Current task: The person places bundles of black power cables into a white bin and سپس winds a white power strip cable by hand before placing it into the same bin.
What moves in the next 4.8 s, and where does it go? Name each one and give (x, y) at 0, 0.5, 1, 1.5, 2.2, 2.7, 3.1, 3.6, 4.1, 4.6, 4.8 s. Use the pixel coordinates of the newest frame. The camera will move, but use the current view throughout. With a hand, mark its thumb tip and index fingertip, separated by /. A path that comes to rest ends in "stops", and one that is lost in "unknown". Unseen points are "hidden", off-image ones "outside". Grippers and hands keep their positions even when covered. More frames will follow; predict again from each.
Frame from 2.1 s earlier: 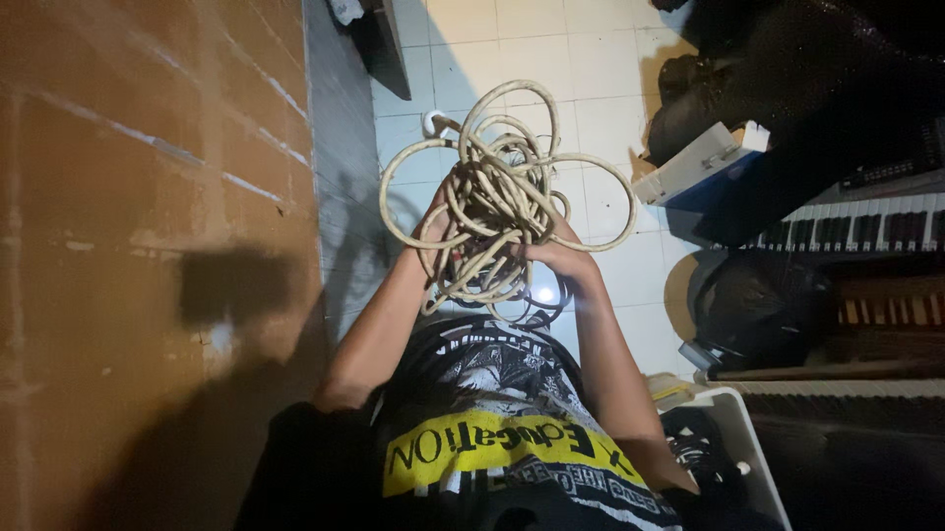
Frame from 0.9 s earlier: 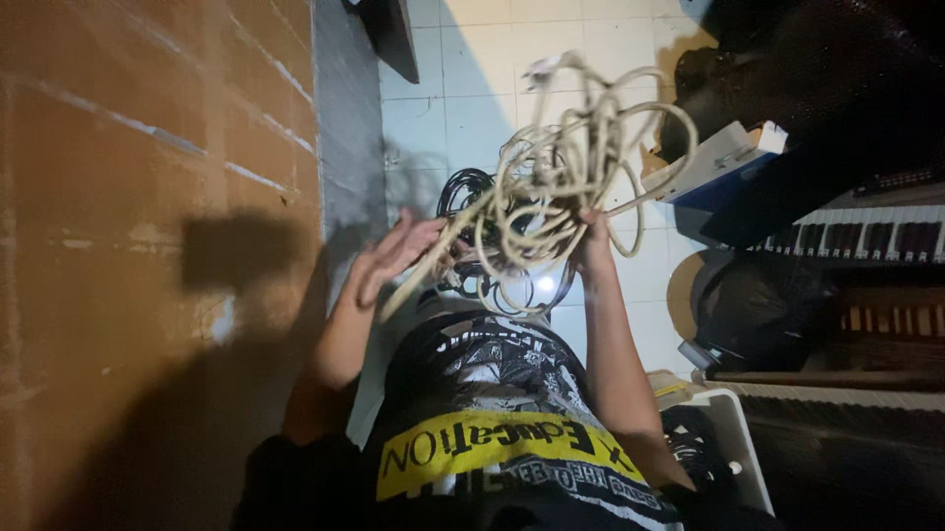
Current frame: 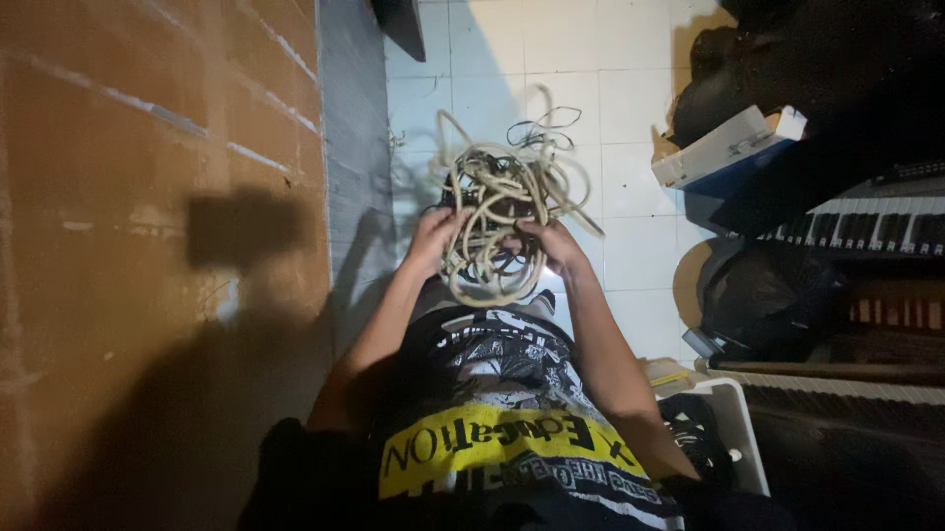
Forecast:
white power strip with red end and long cable: (498, 221) (498, 232) (495, 213) (490, 221) (476, 223) (476, 226) (472, 249) (467, 264) (473, 289) (474, 290) (505, 276)
left hand: (462, 215)/(472, 215) (477, 205)/(477, 203) (485, 174)/(493, 179) (498, 192)/(501, 180) (482, 241)/(484, 216) (460, 179)/(501, 192) (429, 150)/(460, 169) (456, 205)/(473, 220) (503, 269)/(508, 276) (499, 218)/(506, 240) (484, 187)/(503, 207)
right hand: (521, 221)/(514, 217) (548, 202)/(512, 209) (501, 258)/(499, 252) (490, 232)/(486, 253) (555, 118)/(540, 141) (572, 190)/(557, 194) (487, 255)/(481, 267) (481, 216)/(492, 241) (515, 176)/(514, 187) (508, 236)/(503, 221) (483, 291)/(497, 251)

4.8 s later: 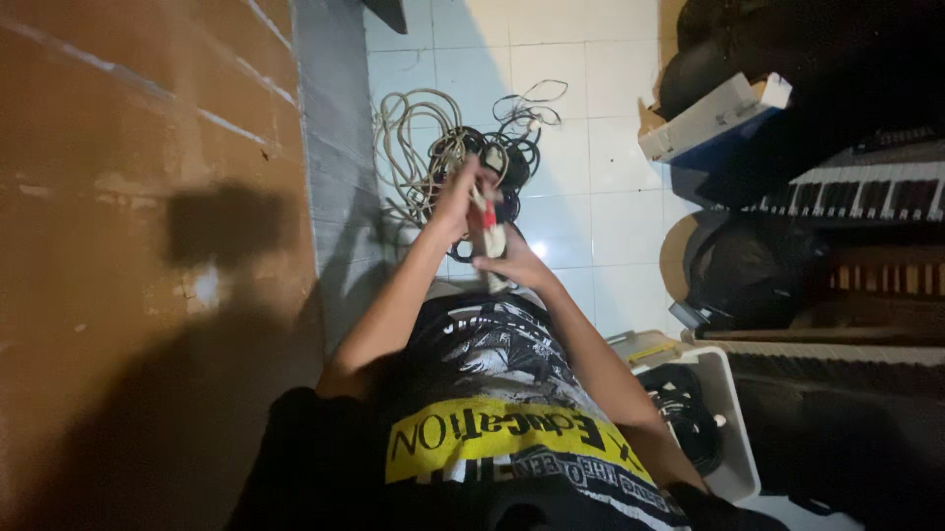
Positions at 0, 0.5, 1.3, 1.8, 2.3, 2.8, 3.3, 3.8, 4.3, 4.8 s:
white power strip with red end and long cable: (493, 248) (510, 228) (495, 172) (501, 161) (496, 229) (478, 245) (493, 194) (484, 190) (475, 188) (514, 151)
left hand: (469, 157)/(490, 177) (439, 157)/(450, 155) (514, 231)/(514, 227) (505, 237)/(497, 235) (495, 238)/(488, 221) (464, 218)/(486, 211) (478, 232)/(480, 222) (481, 218)/(487, 217) (479, 214)/(483, 226) (485, 238)/(480, 234)
right hand: (472, 263)/(485, 223) (507, 237)/(496, 207) (486, 171)/(493, 154) (497, 185)/(519, 160) (504, 225)/(508, 234) (493, 230)/(489, 239) (509, 202)/(500, 188) (490, 221)/(505, 183) (487, 220)/(501, 215) (520, 191)/(545, 171)

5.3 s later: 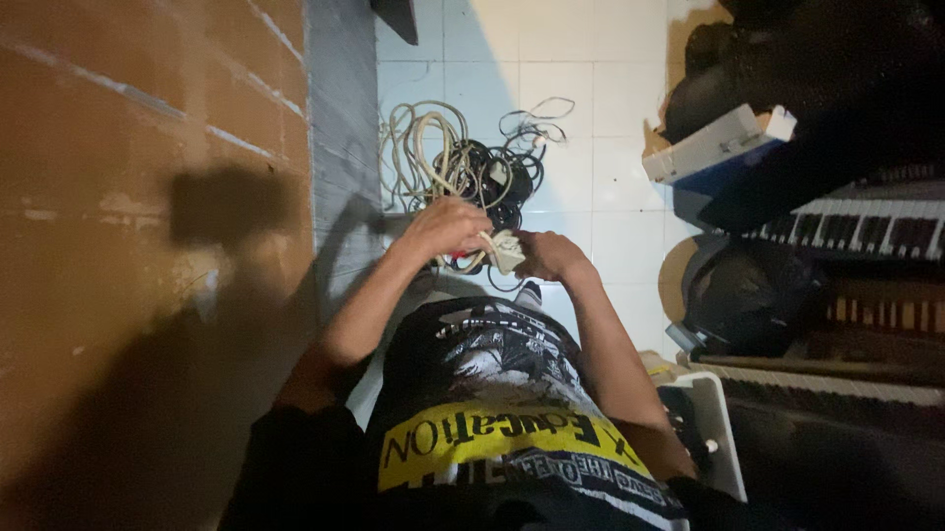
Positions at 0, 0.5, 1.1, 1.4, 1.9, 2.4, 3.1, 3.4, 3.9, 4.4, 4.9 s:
white power strip with red end and long cable: (498, 249) (477, 249) (478, 216) (499, 185) (525, 210) (499, 266) (504, 192) (526, 195) (502, 264) (474, 276) (486, 217)
left hand: (485, 251)/(484, 237) (475, 210)/(479, 211) (485, 236)/(484, 218) (480, 244)/(474, 239) (487, 253)/(485, 239) (492, 235)/(488, 222) (471, 253)/(473, 256) (477, 258)/(480, 246) (497, 271)/(496, 252) (488, 223)/(489, 219) (487, 238)/(488, 235)
right hand: (520, 280)/(511, 232) (509, 282)/(502, 239) (506, 257)/(507, 215) (514, 233)/(530, 202) (538, 244)/(554, 216) (533, 296)/(521, 261) (524, 226)/(526, 206) (530, 224)/(542, 212) (531, 289)/(525, 263) (508, 301)/(487, 262) (509, 252)/(504, 231)

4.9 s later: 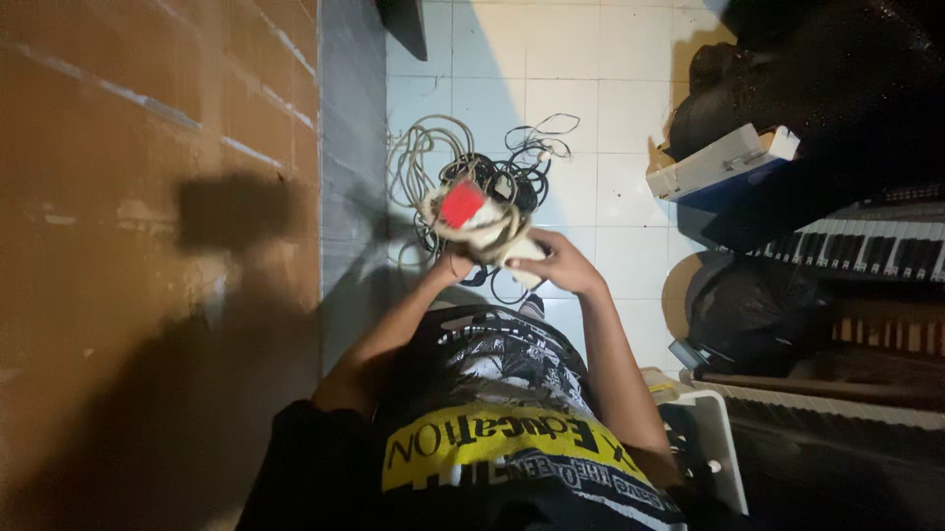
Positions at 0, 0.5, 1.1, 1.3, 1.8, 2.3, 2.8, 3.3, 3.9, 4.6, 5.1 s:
white power strip with red end and long cable: (490, 230) (508, 203) (510, 246) (504, 272) (474, 270) (479, 214) (544, 171) (512, 267) (503, 247) (543, 174) (510, 241)
left hand: (490, 250)/(491, 247) (496, 268)/(488, 261) (496, 270)/(491, 262) (494, 276)/(492, 257) (475, 243)/(476, 240) (490, 242)/(495, 253) (486, 260)/(482, 258) (493, 259)/(478, 241) (466, 238)/(475, 236) (493, 270)/(487, 272) (486, 269)/(477, 262)
right hand: (512, 265)/(507, 244) (514, 236)/(535, 220) (521, 268)/(529, 248) (526, 294)/(525, 266) (510, 295)/(492, 258) (513, 251)/(511, 207) (544, 209)/(568, 193) (541, 290)/(536, 256) (543, 279)/(529, 236) (544, 208)/(545, 198) (519, 265)/(535, 244)

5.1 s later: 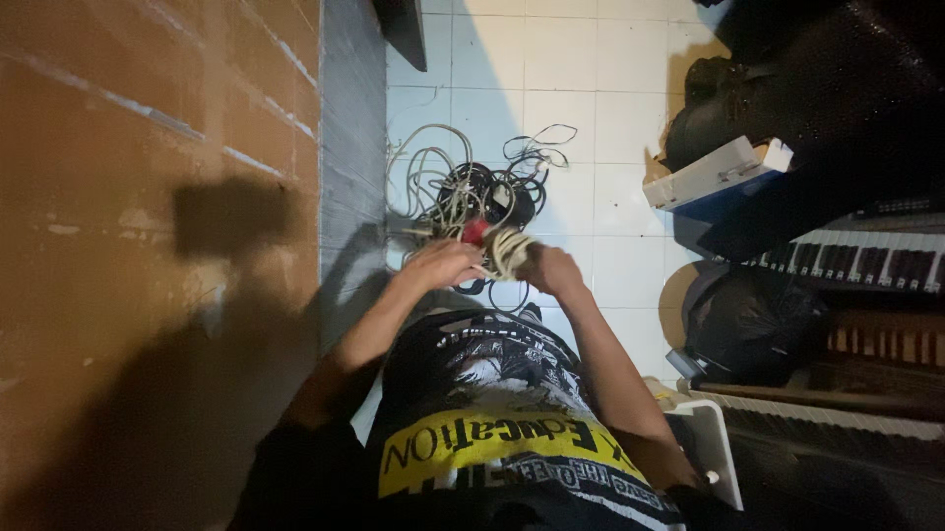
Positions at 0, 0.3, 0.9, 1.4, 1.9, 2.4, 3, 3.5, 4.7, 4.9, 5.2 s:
white power strip with red end and long cable: (503, 249) (490, 285) (478, 262) (545, 192) (495, 256) (497, 283) (468, 290) (495, 237) (547, 213) (521, 241) (501, 291)
left hand: (480, 278)/(471, 270) (482, 280)/(480, 255) (468, 244)/(471, 241) (470, 273)/(465, 269) (503, 290)/(487, 275) (497, 285)/(484, 264) (498, 251)/(493, 246) (456, 250)/(458, 253) (462, 288)/(453, 286) (466, 286)/(459, 283) (473, 258)/(456, 259)
right hand: (513, 274)/(529, 252) (516, 304)/(512, 280) (511, 293)/(499, 256) (547, 226)/(562, 209) (506, 285)/(516, 264) (513, 301)/(516, 281) (502, 308)/(489, 273) (521, 272)/(515, 246) (542, 249)/(567, 235) (533, 268)/(547, 245) (531, 313)/(519, 281)

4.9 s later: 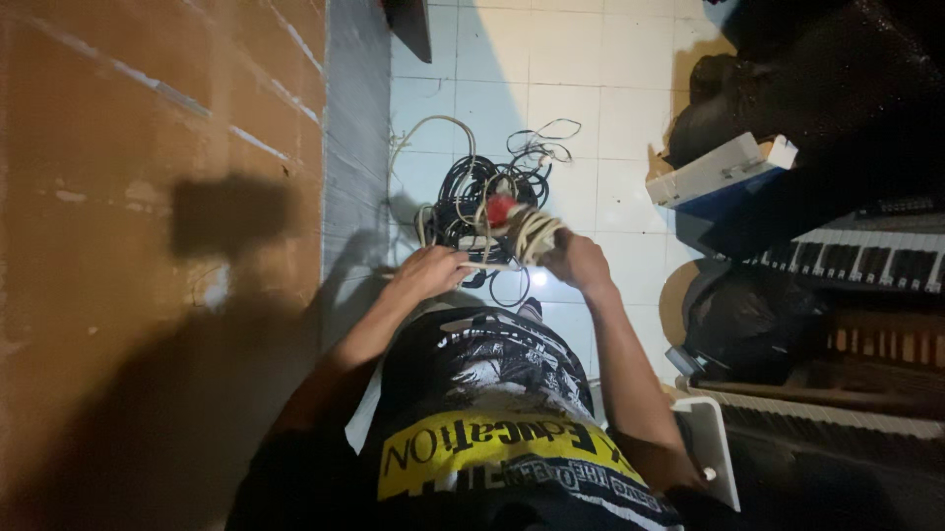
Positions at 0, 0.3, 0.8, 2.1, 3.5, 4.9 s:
white power strip with red end and long cable: (527, 230) (506, 279) (496, 263) (568, 171) (526, 236) (530, 212)
left hand: (471, 274)/(464, 271) (480, 245)/(462, 246) (472, 233)/(481, 237) (488, 253)/(481, 246) (457, 194)/(458, 200) (473, 227)/(471, 204)
right hand: (539, 257)/(553, 235) (536, 301)/(525, 270) (523, 301)/(510, 270) (566, 203)/(582, 192) (527, 273)/(531, 235) (540, 257)/(539, 240)

